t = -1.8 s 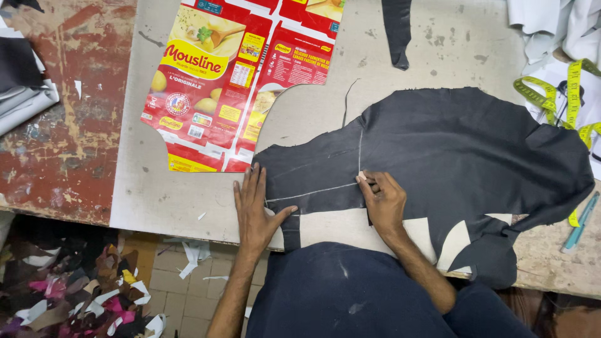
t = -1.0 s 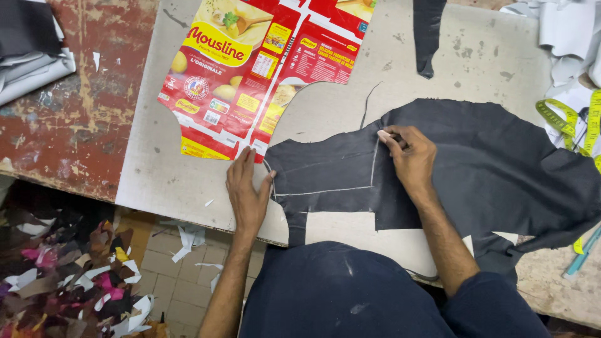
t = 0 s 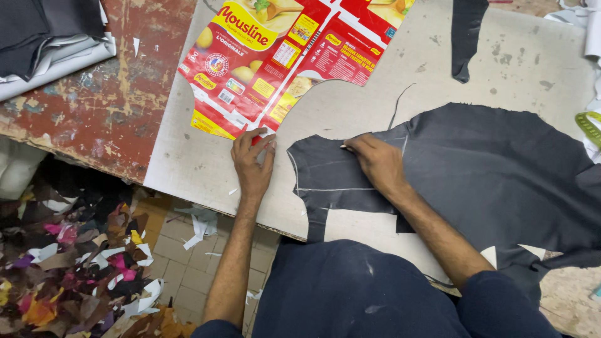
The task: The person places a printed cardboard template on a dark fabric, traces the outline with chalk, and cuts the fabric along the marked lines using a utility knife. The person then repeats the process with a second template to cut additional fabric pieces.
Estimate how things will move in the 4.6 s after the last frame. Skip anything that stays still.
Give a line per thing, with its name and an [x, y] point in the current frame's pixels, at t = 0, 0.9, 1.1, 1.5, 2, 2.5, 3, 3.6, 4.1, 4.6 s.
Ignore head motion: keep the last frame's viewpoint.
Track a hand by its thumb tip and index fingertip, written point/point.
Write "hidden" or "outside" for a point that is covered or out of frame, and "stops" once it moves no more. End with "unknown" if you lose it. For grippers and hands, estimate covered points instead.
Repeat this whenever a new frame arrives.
small pale tailor's chalk: [344, 146] [344, 147] [396, 139] [398, 137] [329, 148] [296, 163] [418, 136] [408, 139] [402, 173] [412, 187]
left hand: [275, 146]/[273, 136] [288, 156]/[288, 147] [289, 157]/[289, 147] [290, 156]/[289, 146] [281, 153]/[284, 145] [276, 151]/[280, 142] [288, 156]/[281, 142] [289, 153]/[282, 141] stops
right hand: [353, 149]/[346, 143] [351, 150]/[348, 144] [401, 140]/[400, 134] [401, 138]/[401, 133] [340, 152]/[330, 144] [305, 167]/[302, 158] [416, 137]/[422, 127] [406, 137]/[413, 131] [403, 174]/[407, 169] [411, 187]/[416, 180]

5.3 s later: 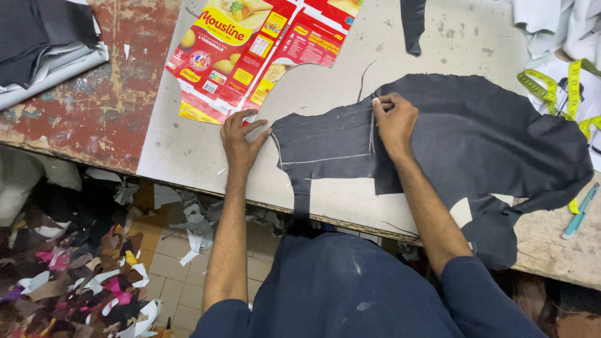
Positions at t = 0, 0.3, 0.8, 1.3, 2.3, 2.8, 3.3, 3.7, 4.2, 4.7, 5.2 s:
small pale tailor's chalk: [376, 101] [434, 112] [514, 146] stops
teal utility knife: [580, 211] [580, 211] [580, 211] outside [385, 101] [382, 100] [385, 135] [389, 192] [333, 138] [295, 164] [298, 154]
left hand: [272, 133]/[266, 122] [271, 132]/[265, 122] [273, 132]/[267, 122] [271, 134]/[266, 127] [374, 117]/[392, 101] [371, 117]/[390, 103] [370, 115]/[390, 104] [372, 113]/[393, 101] [283, 160]/[281, 139] [294, 172]/[289, 152] [285, 165]/[283, 149]
right hand: [376, 99]/[380, 100] [436, 110]/[443, 113] [600, 189]/outside outside [386, 125]/[389, 108] [382, 131]/[386, 113] [380, 167]/[385, 149] [389, 221]/[390, 199] [376, 177]/[368, 160] [307, 169]/[294, 163] [306, 159]/[291, 155]

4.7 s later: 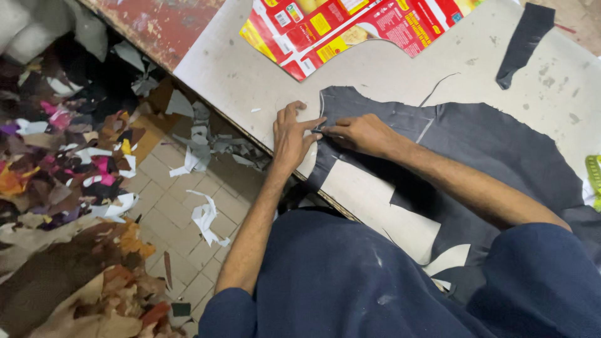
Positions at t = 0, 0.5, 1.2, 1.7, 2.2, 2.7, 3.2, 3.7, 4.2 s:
teal utility knife: [329, 131] [332, 123] [378, 138] [382, 139] [442, 158] [391, 188] [455, 213] [467, 212] [448, 197]
narrow black leather offcut: hidden hidden hidden hidden hidden [363, 171] [313, 167] hidden hidden
left hand: [320, 140]/[325, 118] [315, 129]/[320, 112] [315, 126]/[321, 110] [359, 145]/[371, 127] [353, 143]/[369, 127] [339, 154]/[337, 150] [391, 164]/[398, 137] [371, 136]/[363, 103] [356, 131]/[357, 102]
right hand: [335, 142]/[325, 131] [338, 132]/[325, 122] [384, 147]/[368, 136] [390, 149]/[374, 138] [440, 167]/[424, 154] [407, 198]/[389, 178] [456, 221]/[464, 205] [463, 216]/[469, 207] [447, 206]/[451, 196]

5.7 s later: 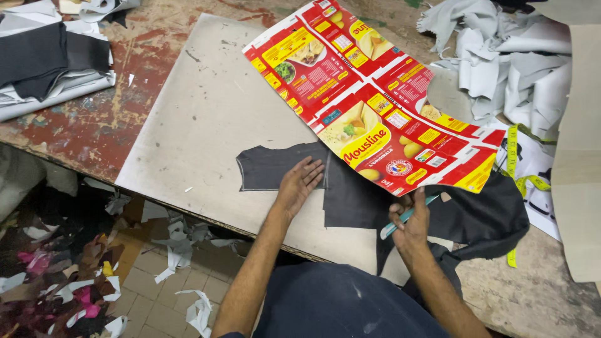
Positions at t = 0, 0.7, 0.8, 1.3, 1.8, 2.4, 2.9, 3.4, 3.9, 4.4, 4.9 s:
teal utility knife: [406, 217] [428, 235] [430, 232] [489, 158] [382, 166] [378, 134] stops
red and yellow printed cardboard template: [371, 99] [379, 107] [371, 106] [366, 103] [367, 97] [345, 79] [332, 83] [329, 78] stops
left hand: [309, 168]/[313, 157] [308, 115]/[306, 106] [301, 123]/[298, 111] [243, 143]/[240, 136] [248, 140]/[242, 132] [243, 134]/[236, 123] [244, 141]/[238, 125] stops
right hand: [428, 186]/[410, 184] [419, 203]/[420, 209] [425, 201]/[426, 208] [477, 136]/[480, 139] [377, 161]/[375, 147] [354, 137]/[341, 128] stops

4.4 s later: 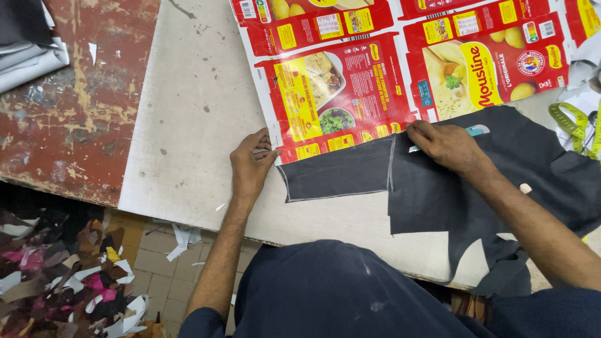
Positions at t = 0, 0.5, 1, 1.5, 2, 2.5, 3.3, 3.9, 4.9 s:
teal utility knife: [458, 137] [458, 137] [458, 137] [458, 137] [447, 155] [396, 213] [299, 168] hidden hidden
red and yellow printed cardboard template: [408, 61] [409, 59] [411, 55] [415, 56] [417, 65] [424, 69] [427, 64] stops
right hand: [423, 142]/[411, 128] [420, 143]/[411, 130] [419, 141]/[411, 129] [420, 144]/[410, 125] [419, 145]/[410, 129] [404, 218]/[395, 203] [309, 168]/[293, 162] [302, 169]/[292, 161] [404, 144]/[392, 135]

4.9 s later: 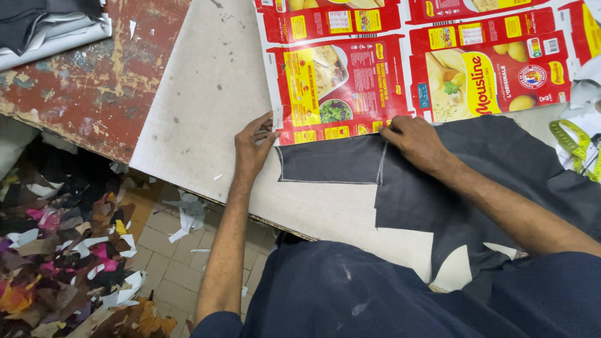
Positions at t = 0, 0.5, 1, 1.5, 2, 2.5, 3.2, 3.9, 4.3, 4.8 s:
teal utility knife: hidden hidden [396, 153] [401, 181] [397, 161] [420, 192] stops
red and yellow printed cardboard template: [415, 56] [426, 65] [424, 69] [424, 69] [424, 69] [424, 69] [446, 34] [189, 88] [197, 122] [197, 122]
large black leather hide: [474, 192] [474, 192] [474, 192] [494, 197] [500, 203] [504, 197] stops
rectangular black leather piece: hidden hidden [339, 165] [308, 171] [317, 186] [277, 176] [461, 241] [467, 228] [382, 204] [353, 169]
left hand: [279, 133]/[271, 110] [274, 129]/[265, 105] [301, 167]/[289, 165] [285, 172]/[276, 165] [281, 197]/[285, 191] [307, 204]/[307, 192] [321, 22]/[322, 21] [68, 123]/[85, 116] [154, 171]/[166, 147] [327, 186]/[335, 174]
right hand: [395, 141]/[384, 132] [427, 143]/[413, 131] [400, 152]/[399, 146] [403, 187]/[407, 171] [386, 155]/[390, 152] [342, 211]/[345, 175] [481, 249]/[482, 231] [489, 233]/[491, 212] [392, 194]/[387, 183] [370, 129]/[384, 124]

